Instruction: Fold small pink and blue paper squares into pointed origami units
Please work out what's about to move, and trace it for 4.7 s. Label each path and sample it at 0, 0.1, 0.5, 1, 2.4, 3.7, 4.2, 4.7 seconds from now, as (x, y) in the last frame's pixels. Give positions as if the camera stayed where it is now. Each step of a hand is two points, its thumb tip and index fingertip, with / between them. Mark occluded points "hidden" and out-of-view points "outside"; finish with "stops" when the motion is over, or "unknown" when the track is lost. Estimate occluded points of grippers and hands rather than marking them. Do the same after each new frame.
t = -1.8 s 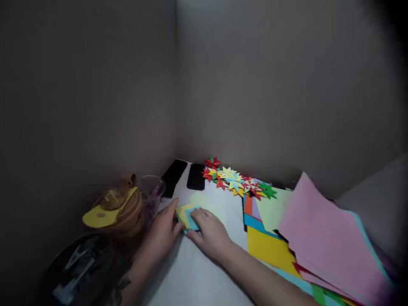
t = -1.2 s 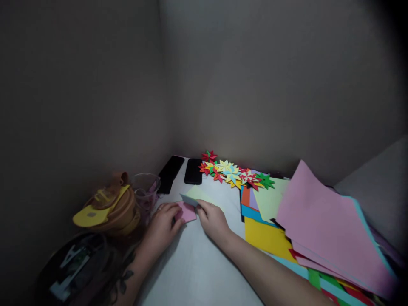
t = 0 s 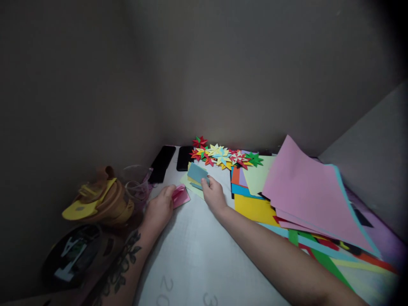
blue and yellow paper squares: (197, 175) (197, 175) (196, 176) (195, 177) (187, 201) hidden hidden hidden
left hand: (170, 197)/(176, 188) (168, 198)/(177, 190) (167, 198)/(178, 187) (177, 202)/(176, 182) (173, 195)/(173, 188) (169, 190)/(162, 179) (171, 202)/(167, 183) (173, 204)/(169, 181)
right hand: (203, 178)/(200, 180) (203, 178)/(200, 181) (202, 178)/(200, 181) (202, 179)/(199, 181) (195, 189)/(189, 188) (186, 200)/(183, 182) (186, 204)/(178, 192) (183, 199)/(178, 191)

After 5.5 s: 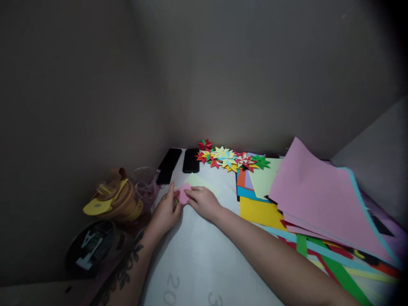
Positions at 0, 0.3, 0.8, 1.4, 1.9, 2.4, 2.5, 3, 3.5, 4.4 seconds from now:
small pink paper square: hidden hidden (183, 193) (185, 192) (210, 175) (230, 222) (225, 214) (222, 220) (228, 218) (230, 223)
left hand: (181, 203)/(173, 181) (180, 201)/(173, 181) (179, 202)/(172, 181) (182, 202)/(185, 204) (186, 204)/(188, 202) (228, 221)/(224, 212) (223, 216)/(218, 210) (220, 215)/(215, 212) (223, 224)/(221, 226) (222, 223)/(217, 232)
right hand: (188, 200)/(184, 191) (188, 199)/(184, 191) (188, 200)/(184, 191) (192, 197)/(184, 190) (215, 176)/(212, 180) (245, 219)/(238, 211) (247, 223)/(235, 215) (235, 222)/(233, 224) (233, 218)/(237, 221) (236, 221)/(242, 225)

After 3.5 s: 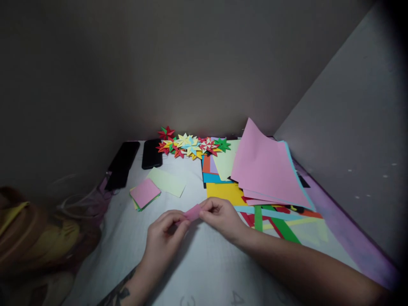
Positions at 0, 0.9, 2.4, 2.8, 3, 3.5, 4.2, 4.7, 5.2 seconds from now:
small pink paper square: (193, 213) (196, 219) (195, 219) (196, 221) (192, 224) (190, 217) (189, 217) (199, 206) (193, 212)
left hand: (188, 222)/(187, 225) (187, 221)/(182, 234) (187, 221)/(182, 230) (190, 224)/(186, 220) (193, 229)/(194, 226) (190, 223)/(189, 219) (191, 223)/(184, 215) (192, 225)/(186, 210) (194, 226)/(190, 237)
right hand: (199, 212)/(203, 214) (201, 214)/(208, 217) (200, 212)/(202, 215) (202, 213)/(203, 216) (203, 215)/(201, 218) (195, 221)/(196, 207) (196, 214)/(199, 209) (203, 205)/(206, 211) (191, 221)/(194, 223)

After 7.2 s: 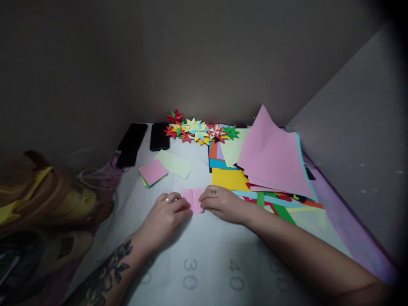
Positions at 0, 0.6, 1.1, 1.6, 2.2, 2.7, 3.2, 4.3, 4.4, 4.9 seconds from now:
right hand: (205, 205)/(200, 212) (200, 199)/(200, 204) (199, 197)/(199, 203) (202, 197)/(203, 191) (206, 208)/(192, 209) (200, 213)/(190, 213) (200, 213)/(192, 215) (201, 215)/(185, 211) (201, 214)/(186, 212) (203, 208)/(192, 207)

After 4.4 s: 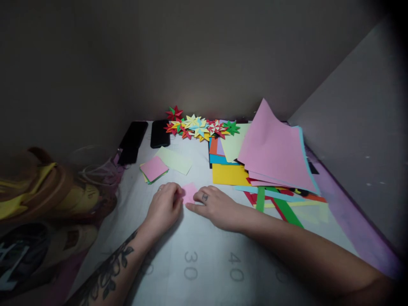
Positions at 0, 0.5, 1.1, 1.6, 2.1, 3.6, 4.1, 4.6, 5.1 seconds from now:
small pink paper square: (189, 194) (187, 195) (203, 207) (192, 193) (192, 196) stops
left hand: (178, 199)/(181, 196) (177, 197)/(181, 195) (192, 203)/(190, 199) (186, 197)/(189, 193) (188, 211)/(194, 209) (188, 220)/(201, 208) (188, 220)/(199, 210) (186, 220)/(199, 211) (185, 219)/(196, 213)
right hand: (201, 209)/(186, 206) (203, 202)/(192, 201) (202, 198)/(195, 190) (196, 205)/(189, 198) (200, 204)/(199, 207) (199, 193)/(201, 197) stops

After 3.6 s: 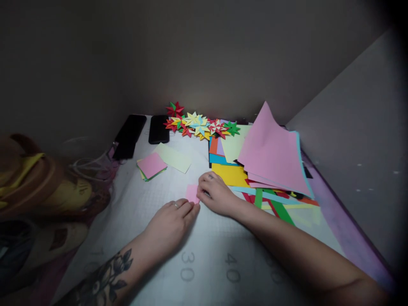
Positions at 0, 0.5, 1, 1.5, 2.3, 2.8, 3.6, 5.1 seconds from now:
left hand: (186, 220)/(200, 209) (186, 220)/(198, 210) (184, 220)/(197, 212) (183, 220)/(195, 214) (185, 220)/(196, 211) (186, 223)/(196, 211) (174, 212)/(180, 210) (193, 193)/(192, 198)
right hand: (198, 192)/(199, 197) (197, 191)/(199, 195) (197, 191)/(198, 195) (197, 192)/(198, 196) (197, 192)/(197, 194) (203, 180)/(206, 174) (207, 209)/(194, 206) (208, 212)/(193, 213)

